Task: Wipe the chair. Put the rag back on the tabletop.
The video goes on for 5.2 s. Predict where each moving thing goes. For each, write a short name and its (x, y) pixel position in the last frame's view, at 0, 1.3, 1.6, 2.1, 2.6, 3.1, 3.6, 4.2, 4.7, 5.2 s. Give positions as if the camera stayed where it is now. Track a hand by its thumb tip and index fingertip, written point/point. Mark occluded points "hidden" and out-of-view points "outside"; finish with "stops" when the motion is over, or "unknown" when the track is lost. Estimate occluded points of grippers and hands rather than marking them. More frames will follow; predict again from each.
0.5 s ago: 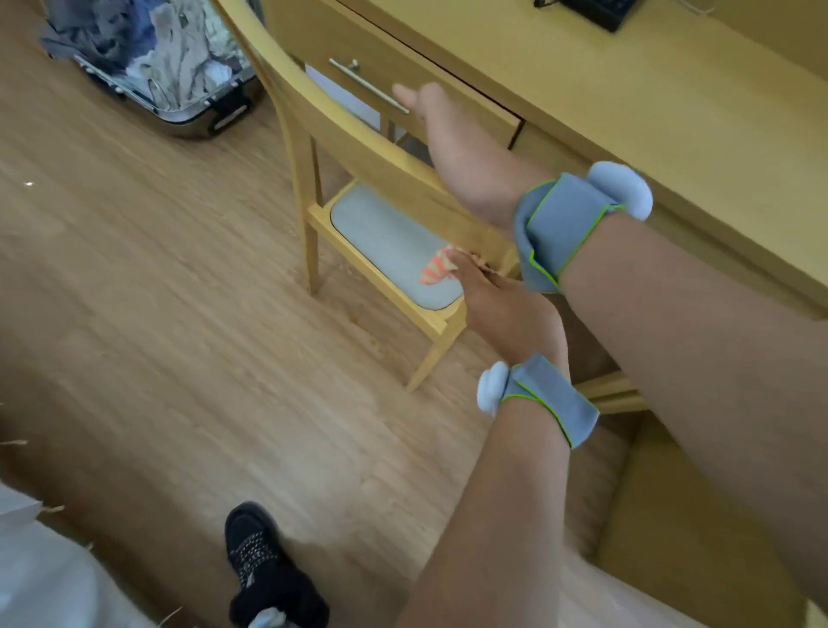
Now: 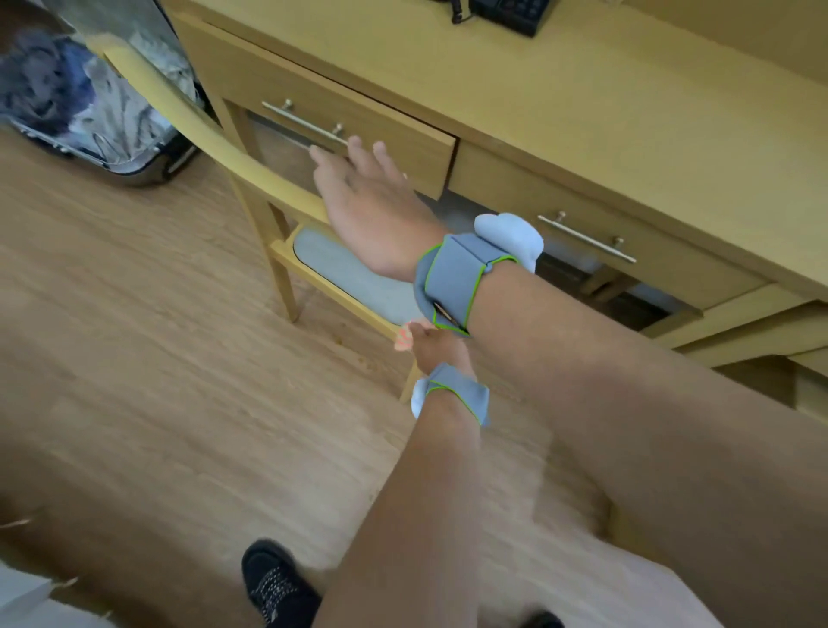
orange and white zigzag rag: (406, 337) (480, 82) outside hidden outside outside outside outside outside outside
left hand: (434, 336)/(434, 334) outside unknown
right hand: (337, 178)/(320, 149) (569, 118)/(551, 139) outside unknown

